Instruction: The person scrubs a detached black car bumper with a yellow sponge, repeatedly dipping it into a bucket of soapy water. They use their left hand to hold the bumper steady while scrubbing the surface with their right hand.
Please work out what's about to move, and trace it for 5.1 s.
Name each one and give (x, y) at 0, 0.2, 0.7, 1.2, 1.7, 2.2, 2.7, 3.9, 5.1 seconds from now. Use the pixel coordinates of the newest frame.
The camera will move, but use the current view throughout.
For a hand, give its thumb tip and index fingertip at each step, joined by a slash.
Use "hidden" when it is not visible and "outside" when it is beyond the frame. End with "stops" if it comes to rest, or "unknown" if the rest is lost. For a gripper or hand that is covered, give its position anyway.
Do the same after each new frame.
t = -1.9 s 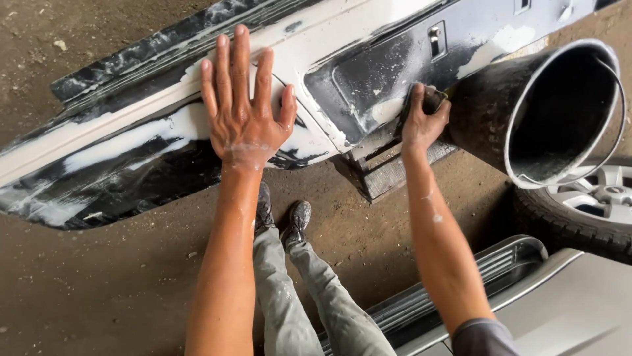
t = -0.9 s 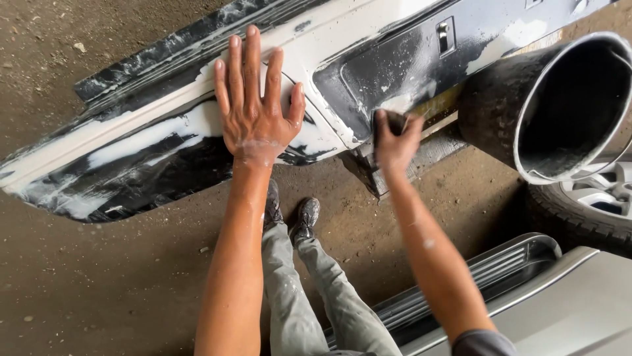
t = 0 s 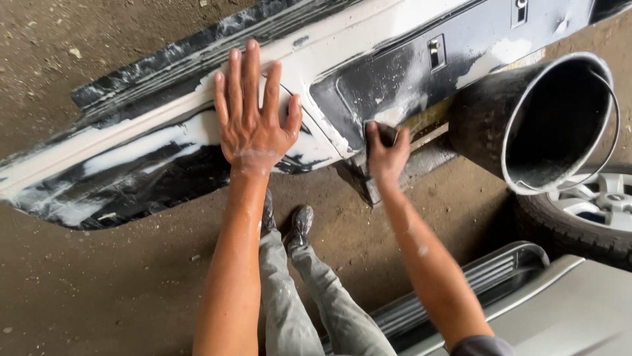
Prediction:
dark gray scrubbing pad: (385, 135) (408, 113) (416, 105) (383, 142) (415, 117) (405, 120) (384, 128) (432, 114) (373, 123)
right hand: (383, 112)/(395, 116) (396, 100)/(404, 108) (391, 102)/(401, 109) (384, 120)/(394, 121) (397, 109)/(400, 115) (390, 109)/(395, 117) (387, 108)/(394, 112) (423, 106)/(425, 101) (380, 124)/(372, 111)

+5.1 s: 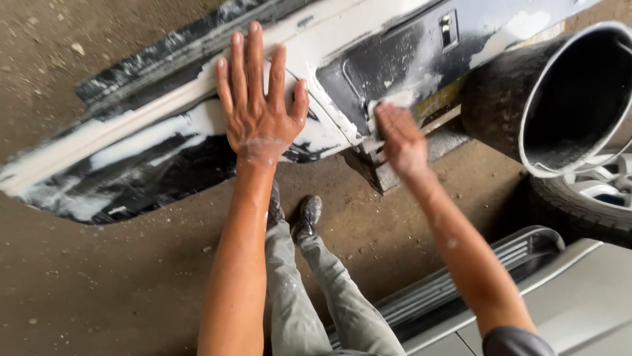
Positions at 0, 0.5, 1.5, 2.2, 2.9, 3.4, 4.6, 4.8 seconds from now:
dark gray scrubbing pad: (385, 114) (449, 92) (423, 107) (397, 112) (433, 99) (385, 128) (356, 122) (375, 121)
right hand: (392, 115)/(384, 102) (445, 94)/(444, 78) (393, 117)/(402, 98) (399, 122)/(399, 99) (407, 113)/(411, 91) (387, 128)/(406, 108) (353, 139)/(359, 111) (356, 133)/(358, 108)

